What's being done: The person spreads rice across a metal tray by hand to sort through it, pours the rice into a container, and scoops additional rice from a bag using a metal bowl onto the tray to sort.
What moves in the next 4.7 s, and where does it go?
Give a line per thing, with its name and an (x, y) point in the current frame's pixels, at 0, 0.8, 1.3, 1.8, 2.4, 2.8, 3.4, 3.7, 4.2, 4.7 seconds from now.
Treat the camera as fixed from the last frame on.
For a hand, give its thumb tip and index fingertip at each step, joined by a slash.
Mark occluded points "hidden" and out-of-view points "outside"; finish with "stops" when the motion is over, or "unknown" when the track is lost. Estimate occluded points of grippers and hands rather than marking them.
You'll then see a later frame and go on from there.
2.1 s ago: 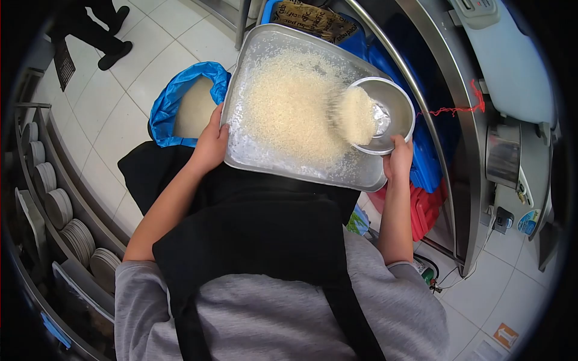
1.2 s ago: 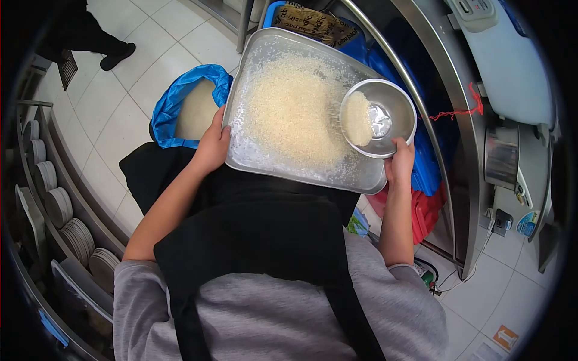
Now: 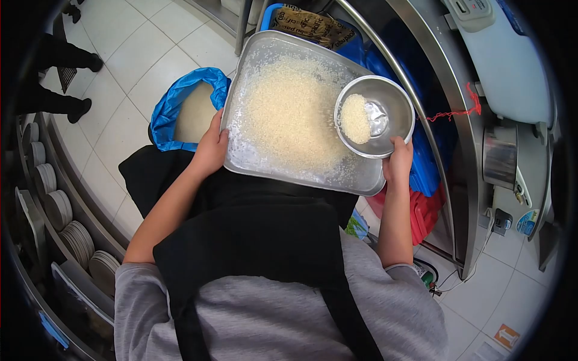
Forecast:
rectangular metal tray: (299, 116) (299, 115) (299, 115) (291, 111) (243, 72) (278, 65) (309, 81) (324, 79) (336, 87) (335, 92)
round steel bowl: (375, 116) (380, 111) (391, 109) (405, 121) (400, 89) (365, 115) (342, 117) (341, 119) (351, 135) (362, 141)
left hand: (227, 130)/(222, 108) (226, 130)/(221, 109) (234, 119)/(236, 113) (208, 122)/(214, 122) (164, 89)/(169, 79) (266, 72)/(264, 46) (288, 97)/(302, 68) (302, 110)/(323, 79) (305, 121)/(341, 89) (310, 124)/(347, 93)
right hand: (392, 137)/(396, 119) (401, 136)/(415, 106) (403, 137)/(418, 110) (418, 150)/(439, 132) (418, 119)/(439, 94) (373, 134)/(391, 113) (350, 138)/(366, 116) (349, 139)/(365, 118) (364, 155)/(384, 140) (374, 165)/(396, 151)

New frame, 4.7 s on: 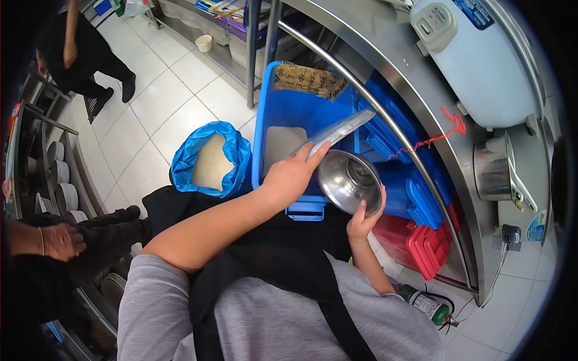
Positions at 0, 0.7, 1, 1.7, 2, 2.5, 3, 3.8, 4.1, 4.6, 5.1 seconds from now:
rectangular metal tray: (327, 140) (315, 151) (323, 131) (299, 147) (301, 155) stops
round steel bowl: (350, 182) (367, 188) (384, 189) (371, 167) (282, 166) (197, 152) (216, 157) (204, 163) (193, 159) (186, 151) (258, 151)
left hand: (297, 170)/(325, 141) (281, 188)/(310, 166) (253, 186)/(286, 160) (228, 174)/(223, 146) (248, 168)/(241, 139) (181, 156)/(184, 137) (210, 165)/(219, 149) (192, 161)/(193, 153) (180, 160)/(180, 157) (168, 148)/(171, 147) (233, 140)/(238, 138)
right hand: (362, 203)/(382, 187) (380, 210)/(403, 195) (392, 212)/(416, 201) (381, 191)/(397, 179) (314, 172)/(318, 161) (337, 35)/(341, 5) (337, 44)/(343, 10) (332, 41)/(334, 9) (334, 42)/(335, 9) (339, 40)/(343, 8) (296, 152)/(290, 144)

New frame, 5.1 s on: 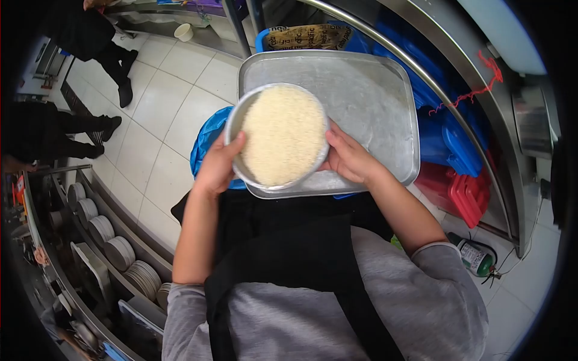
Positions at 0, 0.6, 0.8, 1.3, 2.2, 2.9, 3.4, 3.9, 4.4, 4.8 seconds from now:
round steel bowl: (277, 136) (356, 121) (359, 125) (374, 127) (399, 145) (351, 116) (381, 130) (402, 140) (394, 121) (389, 119)
left hand: (244, 132)/(250, 126) (258, 160)/(243, 134) (256, 161)/(233, 135) (254, 162)/(232, 135) (257, 167)/(234, 141) stops
right hand: (322, 130)/(312, 118) (382, 124)/(370, 121) (384, 128)/(373, 123) (398, 135)/(387, 126) (414, 161)/(407, 150) (374, 130)/(366, 121) (399, 147)/(391, 137) (418, 156)/(412, 145) (408, 142)/(399, 131) (405, 138)/(398, 128)

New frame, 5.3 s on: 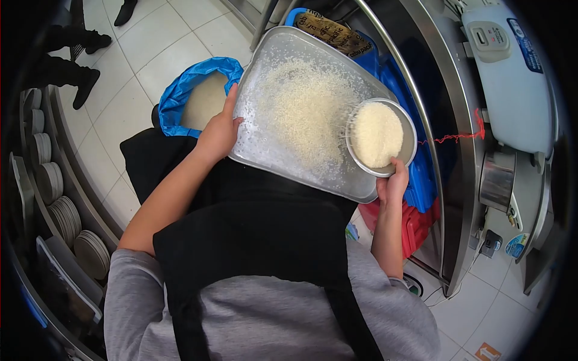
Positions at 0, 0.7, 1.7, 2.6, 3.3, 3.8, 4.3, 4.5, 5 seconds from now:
round steel bowl: (381, 137) (383, 148) (384, 148) (387, 149) (385, 144) stops
right hand: (393, 157)/(390, 148) (393, 168)/(390, 159) (394, 167)/(391, 160) (393, 167)/(389, 158) (397, 164)/(395, 156) (395, 165)/(394, 158) (396, 165)/(394, 157) (394, 164)/(391, 156) (393, 161)/(393, 152)

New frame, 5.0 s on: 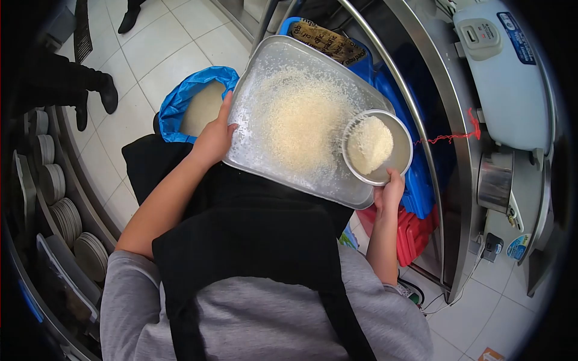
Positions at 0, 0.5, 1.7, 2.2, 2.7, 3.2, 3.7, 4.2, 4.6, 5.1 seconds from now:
left hand: (235, 126)/(227, 92) (237, 127)/(233, 92) (309, 156)/(328, 138) (302, 104)/(311, 82) (324, 139)/(328, 108) (304, 142)/(318, 117) unknown
right hand: (388, 166)/(387, 157) (384, 161)/(385, 151) (389, 164)/(388, 155) (393, 163)/(395, 153) (393, 172)/(391, 164) (397, 167)/(399, 160) (395, 161)/(397, 152) (396, 169)/(394, 162) (396, 166)/(395, 159) (399, 165)/(401, 156)

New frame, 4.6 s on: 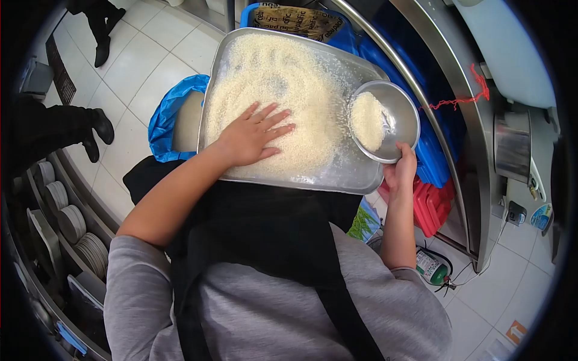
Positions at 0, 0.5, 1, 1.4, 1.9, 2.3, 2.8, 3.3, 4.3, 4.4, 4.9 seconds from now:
round steel bowl: (384, 122) (386, 120) (389, 123) (385, 117) (388, 114) (389, 116) (394, 124) (390, 117) (387, 111) stops
left hand: (279, 150)/(294, 125) (288, 161)/(306, 136) (299, 98)/(309, 76) unknown
right hand: (398, 142)/(397, 133) (401, 140)/(402, 130) (404, 144)/(404, 135) (400, 137)/(403, 125) (404, 134)/(405, 125) (407, 137)/(408, 126) (409, 143)/(411, 132) (408, 137)/(411, 126) (407, 130)/(409, 119) stops

